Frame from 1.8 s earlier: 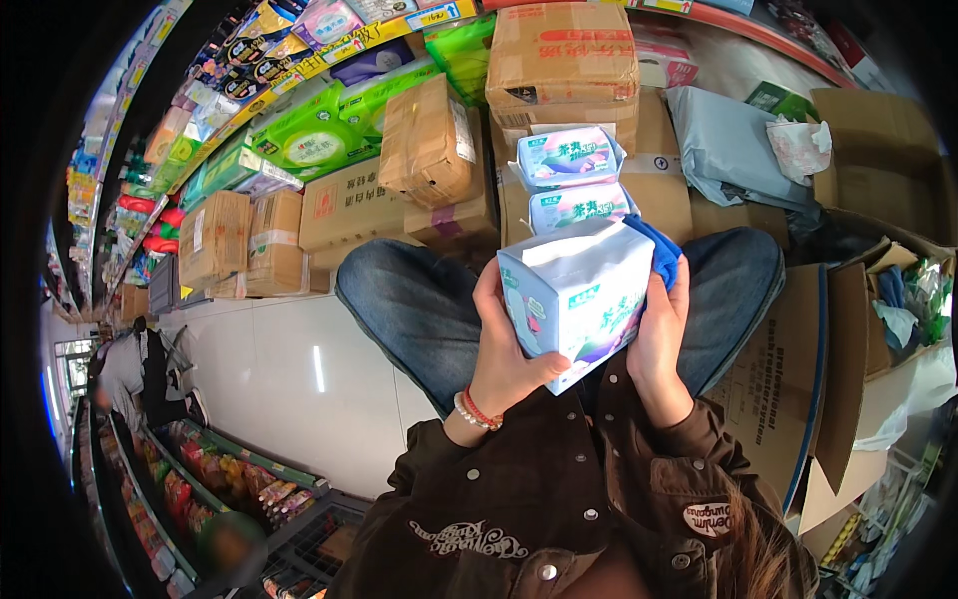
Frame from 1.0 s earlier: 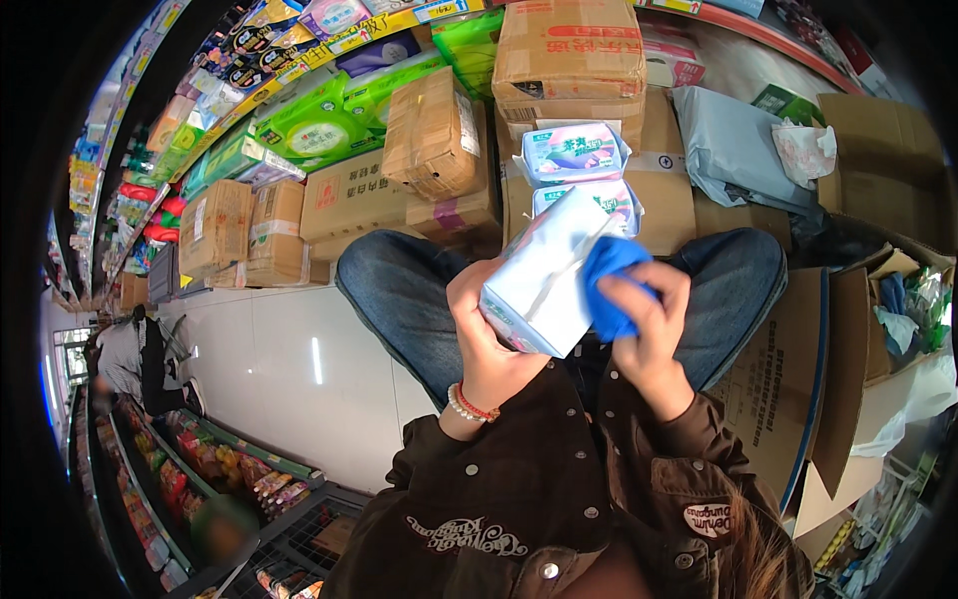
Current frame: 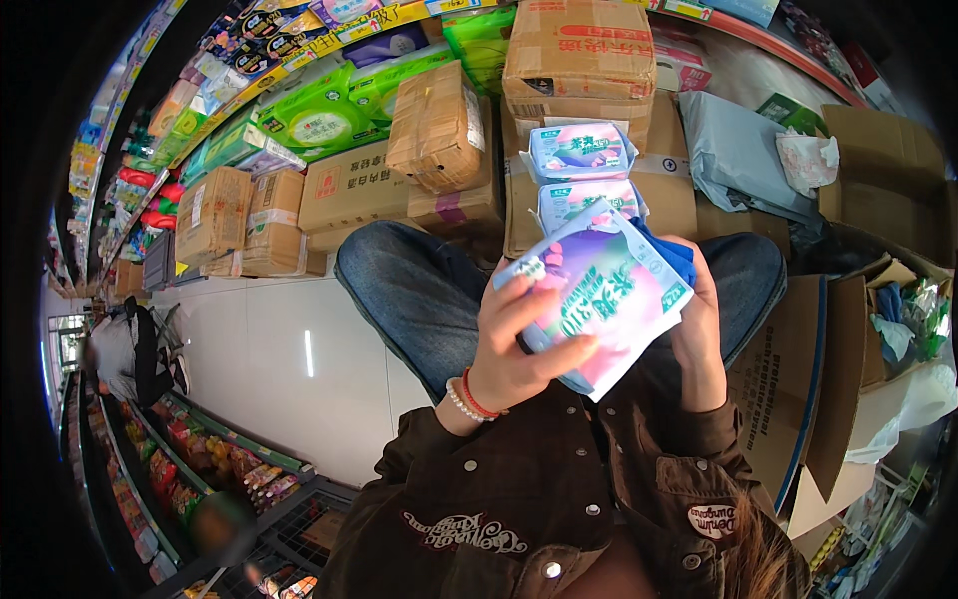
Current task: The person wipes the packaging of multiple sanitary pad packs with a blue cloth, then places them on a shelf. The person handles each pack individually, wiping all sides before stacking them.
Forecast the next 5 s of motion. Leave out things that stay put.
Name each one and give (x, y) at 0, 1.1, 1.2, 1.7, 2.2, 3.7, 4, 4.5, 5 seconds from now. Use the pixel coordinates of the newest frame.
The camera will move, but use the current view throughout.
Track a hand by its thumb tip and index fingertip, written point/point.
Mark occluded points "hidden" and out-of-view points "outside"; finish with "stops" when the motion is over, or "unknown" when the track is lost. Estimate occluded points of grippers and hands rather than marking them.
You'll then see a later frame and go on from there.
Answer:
blue cloth: (672, 256) (647, 316) (644, 325) (641, 293) (646, 286) (618, 259) (613, 258) (604, 257) (623, 294)
light blue sanitary pad pack: (596, 299) (554, 277) (553, 278) (549, 283) (542, 282) (522, 292) (520, 292) (509, 284) (505, 257)
left hand: (581, 339)/(592, 345) (503, 275)/(553, 260) (502, 275)/(553, 260) (507, 286)/(582, 275) (507, 289)/(575, 277) (534, 308)/(569, 291) (510, 283)/(573, 267) (486, 296)/(543, 277) (471, 277)/(527, 248)
right hand: (660, 277)/(652, 242) (638, 336)/(638, 302) (636, 345)/(633, 315) (629, 320)/(643, 260) (639, 314)/(636, 253) (615, 289)/(606, 230) (611, 289)/(601, 230) (599, 287)/(593, 232) (625, 313)/(622, 273)

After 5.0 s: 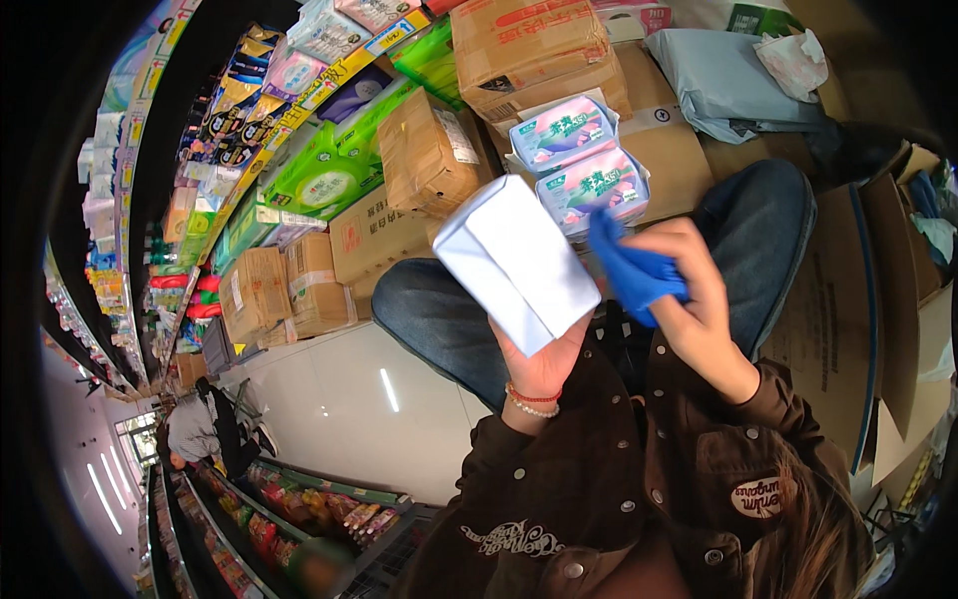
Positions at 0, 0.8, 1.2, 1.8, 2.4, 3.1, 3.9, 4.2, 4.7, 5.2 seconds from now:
blue cloth: (632, 271) (608, 275) (607, 289) (662, 195) (666, 170) (674, 59) (679, 69) (673, 74) (672, 74) (684, 61)
light blue sanitary pad pack: (516, 264) (545, 243) (532, 247) (611, 301) (583, 212) outside outside outside outside outside
left hand: (490, 293)/(536, 248) (545, 281)/(479, 258) (558, 281)/(478, 248) (608, 354)/(528, 257) (571, 274)/(508, 215) (454, 9)/outside outside outside outside (505, 1)/outside
right hand: (642, 289)/(623, 250) (618, 303)/(597, 274) (625, 307)/(599, 284) (664, 220)/(650, 189) (663, 194)/(627, 185) (678, 47)/(670, 38) (685, 57)/(677, 52) (677, 63)/(670, 61) (676, 62)/(668, 62) (689, 50)/(681, 54)

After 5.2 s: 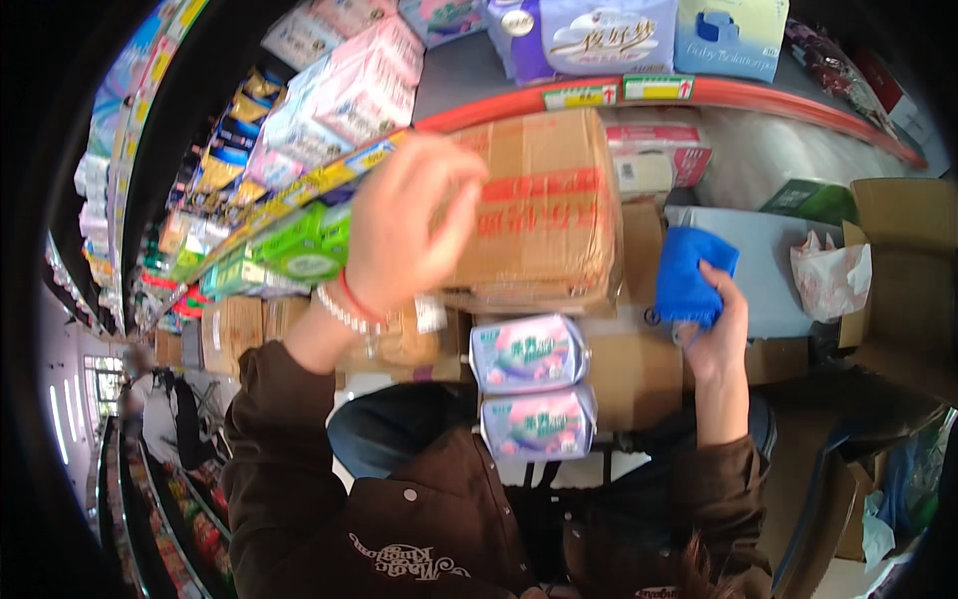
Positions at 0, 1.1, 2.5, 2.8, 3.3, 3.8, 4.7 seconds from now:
blue cloth: (693, 276) (682, 269) (661, 286) (599, 355) (582, 348) (592, 343) (596, 347)
light blue sanitary pad pack: (527, 353) (390, 290) (437, 26) (427, 29) (403, 39) (359, 59) (359, 59)
light blue sanitary pad pack: (537, 424) (537, 424) (537, 424) (537, 424) (529, 417) (374, 216) (440, 50)
left hand: (478, 197)/(481, 178) (371, 335)/(311, 242) (423, 33)/outside (479, 289)/(483, 244) (520, 437)/(505, 384) (347, 238)/(333, 184) (432, 77)/(415, 24)
right hand: (705, 265)/(695, 259) (694, 259)/(683, 249) (670, 271)/(658, 259) (603, 365)/(590, 341) (583, 347)/(575, 319) (598, 334)/(586, 307) (601, 344)/(591, 313)

